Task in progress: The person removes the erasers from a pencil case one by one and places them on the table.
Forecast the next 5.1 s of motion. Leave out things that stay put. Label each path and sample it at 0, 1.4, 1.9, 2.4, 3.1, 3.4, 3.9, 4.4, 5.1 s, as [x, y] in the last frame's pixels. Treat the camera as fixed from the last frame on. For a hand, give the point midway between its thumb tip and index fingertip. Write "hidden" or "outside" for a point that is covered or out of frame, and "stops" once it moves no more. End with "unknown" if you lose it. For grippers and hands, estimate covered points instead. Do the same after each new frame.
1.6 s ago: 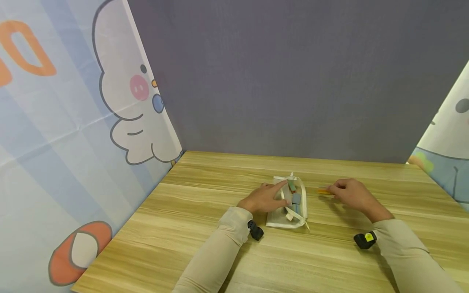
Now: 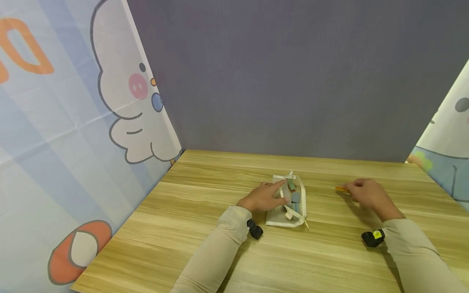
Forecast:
orange eraser: [341, 190] [347, 193] stops
right hand: [351, 190] [360, 198] [360, 196] unknown

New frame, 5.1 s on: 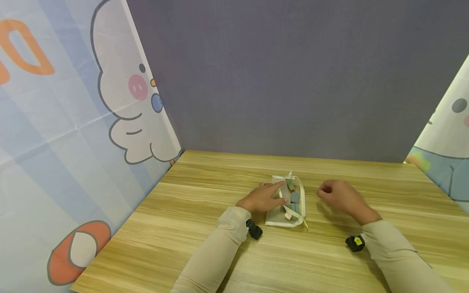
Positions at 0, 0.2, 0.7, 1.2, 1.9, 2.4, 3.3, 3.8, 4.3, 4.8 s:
right hand: [322, 197] [317, 198] [306, 202] [301, 206] [297, 210] [299, 211] stops

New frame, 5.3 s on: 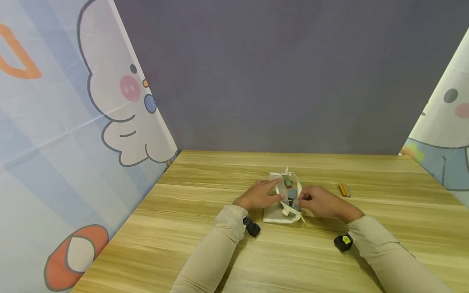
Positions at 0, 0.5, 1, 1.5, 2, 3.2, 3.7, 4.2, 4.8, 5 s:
teal-blue eraser: [295, 204] [295, 205] [295, 204] [295, 204] [296, 203] [301, 197] [304, 194] [308, 191] [312, 189] [315, 189]
right hand: [300, 206] [299, 205] [299, 204] [300, 201] [301, 199] [306, 194] [311, 190] [314, 187] [318, 186] [321, 184]

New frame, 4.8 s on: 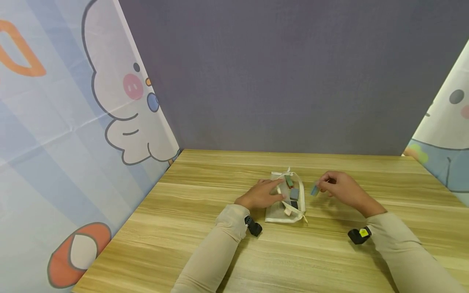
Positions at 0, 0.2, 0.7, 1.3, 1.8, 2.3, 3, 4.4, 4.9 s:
teal-blue eraser: [315, 190] [318, 189] [321, 188] [324, 188] [328, 188] [332, 188] [335, 189] stops
right hand: [321, 186] [324, 185] [327, 184] [331, 185] [335, 185] [339, 185] stops

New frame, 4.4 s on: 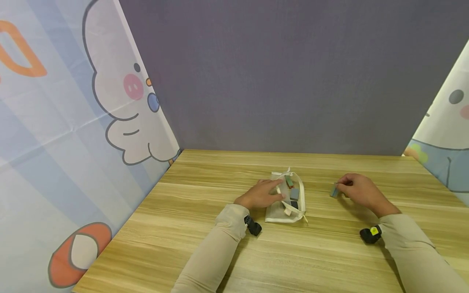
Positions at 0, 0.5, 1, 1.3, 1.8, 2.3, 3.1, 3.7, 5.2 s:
right hand: [340, 187] [341, 187] [341, 188] [341, 187] [340, 186] [334, 185] [320, 192] [309, 194] [301, 197]

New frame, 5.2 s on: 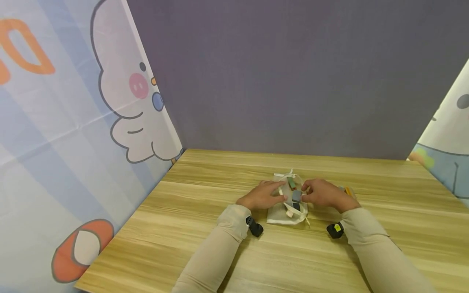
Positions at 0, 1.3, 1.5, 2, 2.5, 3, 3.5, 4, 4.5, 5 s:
gray-blue eraser: [297, 196] [297, 196] [297, 196] [297, 195] [297, 195] [299, 193] [300, 193] [303, 192] [310, 190] [315, 192]
right hand: [303, 199] [303, 201] [302, 201] [300, 202] [301, 201] [303, 199] [303, 199] [306, 198] [314, 196] [319, 199]

